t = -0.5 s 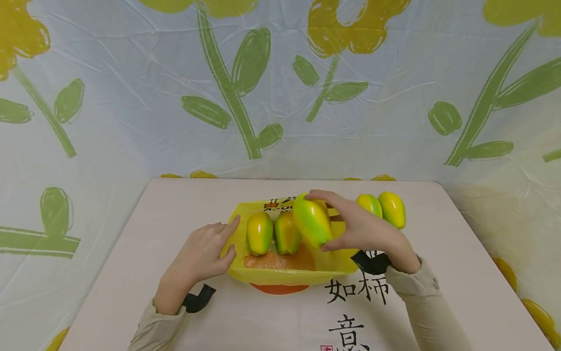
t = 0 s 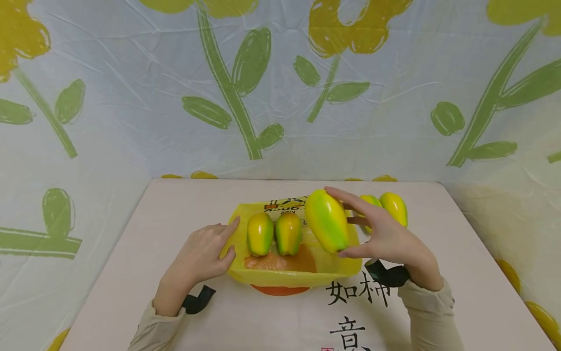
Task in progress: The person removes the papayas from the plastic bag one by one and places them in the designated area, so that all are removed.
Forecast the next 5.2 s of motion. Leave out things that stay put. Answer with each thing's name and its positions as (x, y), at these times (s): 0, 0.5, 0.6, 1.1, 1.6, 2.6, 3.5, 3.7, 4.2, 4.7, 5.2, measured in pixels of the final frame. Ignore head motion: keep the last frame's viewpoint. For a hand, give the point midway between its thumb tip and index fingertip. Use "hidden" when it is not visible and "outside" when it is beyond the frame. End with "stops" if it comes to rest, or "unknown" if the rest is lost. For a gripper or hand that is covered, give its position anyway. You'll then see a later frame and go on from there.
yellow-green papaya: (327, 221) (350, 218) (355, 217) (378, 211) (402, 202) (433, 202) (420, 209) (417, 210) stops
right hand: (335, 224) (359, 222) (364, 221) (389, 217) (414, 208) (441, 203) (428, 208) (425, 209) (418, 211) (422, 212) (434, 211)

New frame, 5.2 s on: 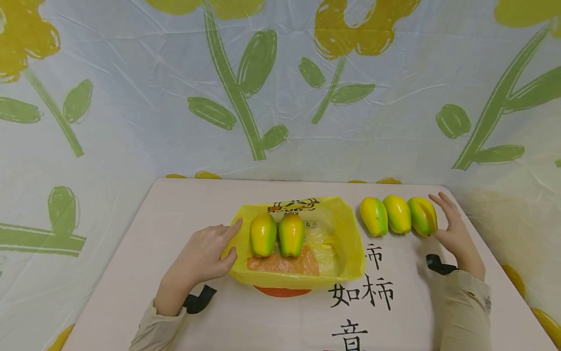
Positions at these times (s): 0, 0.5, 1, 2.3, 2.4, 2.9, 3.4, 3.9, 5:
right hand: (439, 214) (435, 199) (416, 196) (327, 209) (320, 210) (294, 223) (289, 233) (287, 235) (290, 238)

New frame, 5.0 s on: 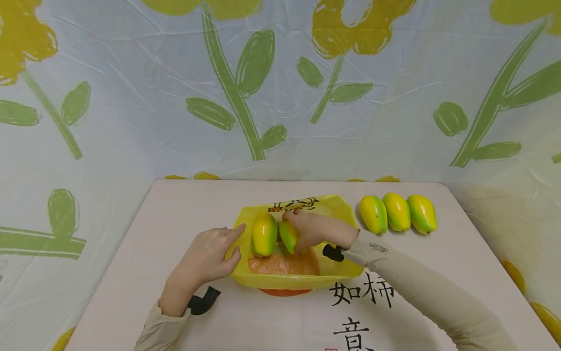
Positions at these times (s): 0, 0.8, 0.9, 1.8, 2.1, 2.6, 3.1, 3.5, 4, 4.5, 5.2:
yellow-green papaya: (290, 236) (296, 230) (299, 231) (322, 223) (339, 219) (368, 215) (392, 217) (397, 227) (395, 248) (394, 257) (393, 256)
right hand: (290, 237) (295, 231) (297, 230) (327, 225) (347, 222) (378, 221) (403, 224) (406, 233) (402, 252) (401, 260) (399, 260)

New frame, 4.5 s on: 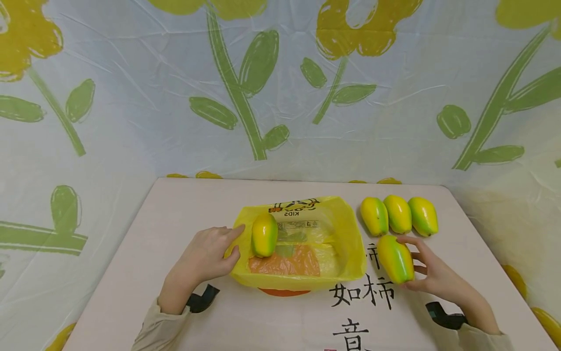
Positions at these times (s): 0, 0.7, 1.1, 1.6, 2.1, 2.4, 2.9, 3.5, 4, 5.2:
right hand: (402, 262) (399, 262) (397, 262) (395, 262) (392, 259) (397, 257) (396, 251) (386, 233) (339, 222) (267, 234)

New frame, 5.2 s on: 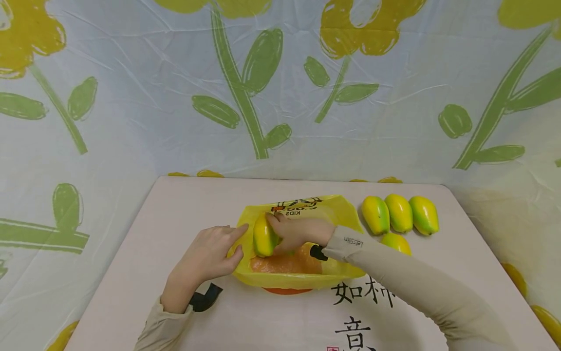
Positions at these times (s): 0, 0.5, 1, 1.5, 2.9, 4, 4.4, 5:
yellow-green papaya: (266, 235) (265, 237) (264, 238) (264, 238) (293, 230) (381, 212) (420, 219) (435, 246)
right hand: (269, 233) (265, 237) (264, 236) (266, 237) (298, 228) (395, 217) (434, 223) (441, 248)

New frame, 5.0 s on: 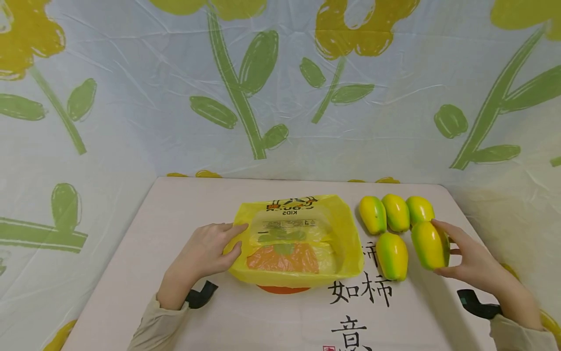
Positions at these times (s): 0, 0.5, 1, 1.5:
yellow-green papaya: (430, 245) (424, 256) stops
right hand: (436, 247) (427, 259) (422, 258) (421, 258)

